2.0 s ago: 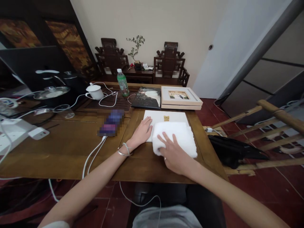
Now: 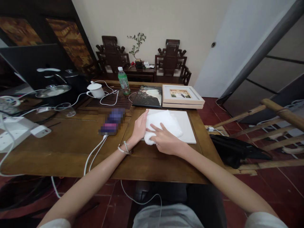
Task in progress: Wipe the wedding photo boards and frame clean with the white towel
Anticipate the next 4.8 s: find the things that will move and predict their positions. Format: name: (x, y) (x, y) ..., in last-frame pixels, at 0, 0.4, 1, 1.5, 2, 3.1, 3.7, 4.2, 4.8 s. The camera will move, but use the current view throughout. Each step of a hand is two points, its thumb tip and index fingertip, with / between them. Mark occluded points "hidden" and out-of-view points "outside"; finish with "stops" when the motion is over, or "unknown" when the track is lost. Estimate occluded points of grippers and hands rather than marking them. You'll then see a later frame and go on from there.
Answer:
white folded towel: (163, 125) (173, 126) (161, 110) (189, 116) (192, 132) (192, 131) (188, 118) (193, 131) (188, 117)
left hand: (145, 115)/(150, 110) (153, 122)/(155, 118) (153, 125)/(156, 120) stops
right hand: (159, 142)/(151, 142) (169, 134)/(162, 136) (154, 113)/(151, 113) (188, 119)/(182, 120) (194, 146)/(188, 147) (191, 143)/(183, 142) (183, 124)/(180, 124) (190, 140)/(183, 138) (183, 121)/(180, 122)

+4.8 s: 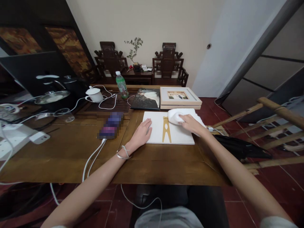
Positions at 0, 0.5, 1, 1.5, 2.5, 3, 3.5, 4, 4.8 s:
white folded towel: (185, 118) (195, 141) (183, 117) (190, 140) (173, 138) (169, 118) (170, 135) (167, 120) (165, 117)
left hand: (151, 128)/(154, 122) (152, 128)/(153, 122) (151, 128)/(153, 122) (151, 128)/(153, 122) (151, 127)/(153, 121) (150, 127)/(153, 121) (150, 127)/(154, 121) (149, 126)/(152, 119) (148, 123)/(150, 116)
right hand: (181, 122)/(178, 123) (193, 155)/(187, 155) (180, 126)/(173, 123) (194, 159)/(180, 158) (170, 157)/(159, 154) (165, 129)/(156, 125) (165, 151)/(156, 149) (162, 132)/(155, 128) (158, 126)/(152, 122)

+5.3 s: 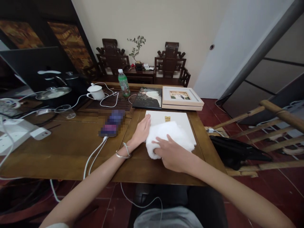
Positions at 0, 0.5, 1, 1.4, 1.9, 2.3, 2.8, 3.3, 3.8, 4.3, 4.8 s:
white folded towel: (169, 138) (164, 113) (175, 113) (193, 134) (187, 119) (191, 134) (187, 121) (193, 140) (186, 118) (194, 142) (182, 119)
left hand: (150, 119)/(152, 115) (153, 126)/(155, 120) stops
right hand: (164, 154)/(155, 154) (158, 118)/(153, 117) (172, 114)/(167, 115) (196, 148)/(187, 149) (188, 129)/(181, 129) (195, 152)/(186, 153) (184, 131)/(179, 130) (194, 158)/(186, 159) (184, 130)/(177, 127) (194, 161)/(187, 161) (174, 127)/(170, 123)

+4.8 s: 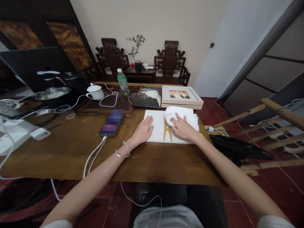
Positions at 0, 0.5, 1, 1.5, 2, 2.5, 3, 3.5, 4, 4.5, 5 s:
white folded towel: (181, 118) (175, 136) (172, 118) (175, 135) (165, 120) (173, 127) (158, 111) (189, 117) (198, 118) (187, 121) (193, 133)
left hand: (153, 126)/(154, 119) (152, 126)/(154, 119) (153, 126)/(154, 119) (153, 126)/(154, 119) (149, 118)/(151, 112) (152, 122)/(155, 119) (152, 125)/(156, 122) stops
right hand: (174, 127)/(169, 123) (174, 158)/(164, 154) (170, 128)/(161, 126) (171, 152)/(162, 149) (156, 133)/(152, 132) (165, 139)/(160, 137) (152, 115)/(148, 115) (188, 123)/(183, 125) (202, 123)/(199, 126) (187, 134)/(181, 135) (196, 150)/(187, 152)

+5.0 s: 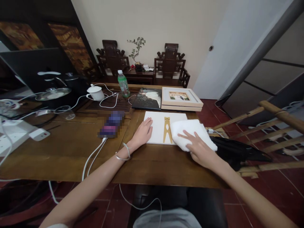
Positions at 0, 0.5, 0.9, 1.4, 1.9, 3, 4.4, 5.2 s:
white folded towel: (192, 135) (185, 117) (195, 139) (181, 114) (194, 140) (172, 143) (158, 112) (193, 133)
left hand: (152, 127)/(154, 121) (152, 127)/(154, 121) (152, 127)/(154, 121) (152, 127)/(154, 121) (152, 127)/(154, 121) (151, 121)/(153, 119) (152, 127)/(155, 121) (150, 124)/(148, 119)
right hand: (196, 151)/(187, 154) (186, 127)/(179, 126) (200, 155)/(189, 155) (185, 118)/(180, 120) (202, 154)/(191, 156) (167, 160)/(157, 159) (152, 115)/(150, 116) (196, 148)/(187, 148)

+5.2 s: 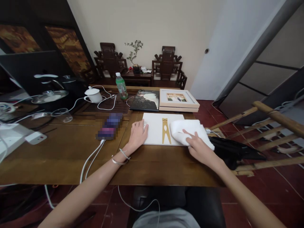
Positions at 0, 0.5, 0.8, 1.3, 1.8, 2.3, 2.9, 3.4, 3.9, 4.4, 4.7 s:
white folded towel: (190, 133) (185, 131) (181, 129) (198, 148) (197, 120) (189, 134) stops
white wedding photo board with gold stand: (166, 129) (165, 128) (161, 125) (172, 130) (150, 142) (137, 136) (139, 135) (138, 129) (140, 115) (144, 104) (145, 103)
dark wedding photo board: (145, 101) (145, 101) (145, 101) (145, 101) (145, 101) (145, 101) (145, 99) (144, 96) (144, 85) (145, 74) (148, 75)
left hand: (148, 126)/(146, 120) (139, 117)/(139, 112) (132, 115)/(135, 103) (149, 140)/(154, 138) (134, 152)/(140, 147) (126, 148)/(129, 142) (128, 141)/(131, 135) (130, 137)/(125, 129) (134, 121)/(132, 115) (141, 111)/(138, 108) (142, 109)/(143, 108)
right hand: (193, 148)/(185, 148) (179, 146)/(182, 152) (177, 144)/(176, 151) (189, 125)/(188, 122) (195, 116)/(198, 115) (174, 128)/(176, 131) (149, 112)/(146, 106) (148, 104)/(145, 100) (153, 92)/(147, 89) (160, 87)/(150, 78) (164, 89)/(152, 79)

